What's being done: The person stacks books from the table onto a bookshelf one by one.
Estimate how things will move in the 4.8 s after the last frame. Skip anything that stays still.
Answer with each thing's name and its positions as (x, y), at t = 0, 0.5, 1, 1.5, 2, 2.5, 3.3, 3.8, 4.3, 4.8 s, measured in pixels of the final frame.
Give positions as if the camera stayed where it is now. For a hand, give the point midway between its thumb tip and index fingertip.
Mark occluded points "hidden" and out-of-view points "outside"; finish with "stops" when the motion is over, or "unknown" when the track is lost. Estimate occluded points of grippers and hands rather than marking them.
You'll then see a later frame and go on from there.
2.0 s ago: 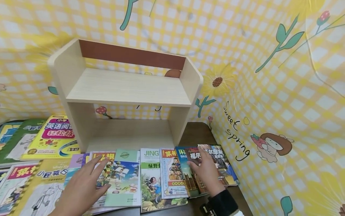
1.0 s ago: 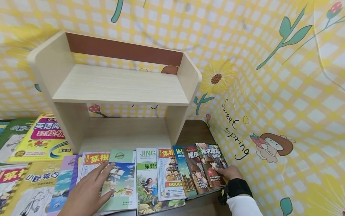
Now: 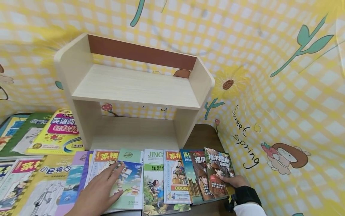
comic book with green and blue detective cover: (221, 170) (224, 175) (203, 175) (177, 174) (148, 184) (145, 183) (139, 160) (132, 139) (134, 119) (138, 108)
left hand: (121, 178) (122, 178) (122, 178) (120, 174) (119, 172) (118, 176) (110, 161) (103, 145) (106, 124) (112, 111)
right hand: (222, 178) (230, 180) unknown

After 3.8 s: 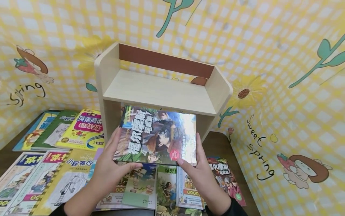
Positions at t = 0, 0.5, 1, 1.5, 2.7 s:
comic book with green and blue detective cover: (157, 136) (158, 118) (160, 108) (161, 105) (163, 95)
left hand: (127, 142) (130, 123) (136, 112) (135, 107) (143, 97)
right hand: (184, 141) (180, 129) (180, 117) (179, 114) (178, 103)

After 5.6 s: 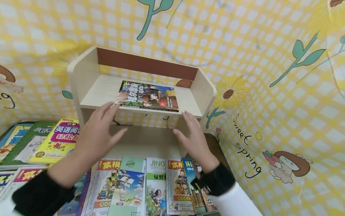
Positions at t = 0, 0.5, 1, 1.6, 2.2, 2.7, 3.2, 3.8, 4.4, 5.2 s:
comic book with reddish-brown detective cover: (207, 197) (207, 197) (207, 197) (217, 179) (215, 181) (219, 186) (225, 188) (211, 192) (183, 188) (153, 196)
left hand: (119, 117) (107, 168) (106, 185) (104, 192) (106, 196) (105, 195) (104, 196) (106, 198) (118, 191) (125, 190)
right hand: (173, 121) (191, 157) (210, 170) (218, 189) (219, 193) (226, 198) (234, 197) (223, 198) (198, 188) (172, 183)

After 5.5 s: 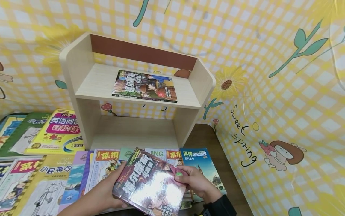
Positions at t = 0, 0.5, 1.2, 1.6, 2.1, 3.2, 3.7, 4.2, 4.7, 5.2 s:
comic book with reddish-brown detective cover: (151, 184) (150, 178) (140, 161) (138, 156) (139, 150) (139, 149) (140, 144) (140, 139) (140, 136) (141, 134)
left hand: (124, 181) (122, 179) (114, 167) (112, 162) (115, 155) (117, 159) (120, 157) (120, 153) (122, 146) (121, 140)
right hand: (169, 171) (169, 159) (160, 155) (157, 158) (155, 155) (151, 154) (151, 151) (151, 146) (152, 143) (152, 140)

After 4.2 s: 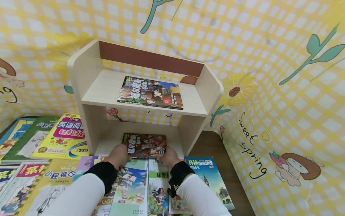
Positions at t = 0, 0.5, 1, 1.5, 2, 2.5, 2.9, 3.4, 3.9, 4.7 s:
comic book with reddish-brown detective cover: (144, 145) (145, 142) stops
left hand: (124, 158) (126, 152) (126, 145) (125, 144) (125, 143) (127, 145) (122, 157) (112, 175) (110, 188) (111, 188)
right hand: (155, 152) (156, 150) (157, 147) (156, 146) (157, 145) (157, 144) (166, 156) (205, 178) (213, 190) (210, 192)

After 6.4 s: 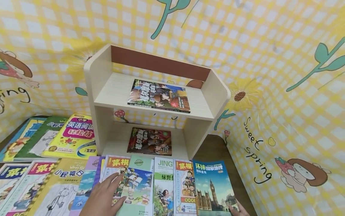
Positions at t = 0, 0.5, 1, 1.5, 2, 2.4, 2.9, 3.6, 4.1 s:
blue geography encyclopedia with Big Ben cover: (214, 190) (202, 191) (184, 192) (164, 197) (164, 193) (164, 190) (158, 178) (159, 162) (158, 132)
left hand: (122, 186) (126, 186) (132, 186) (133, 188) (132, 185) (133, 185) (127, 180) (124, 169) (122, 138)

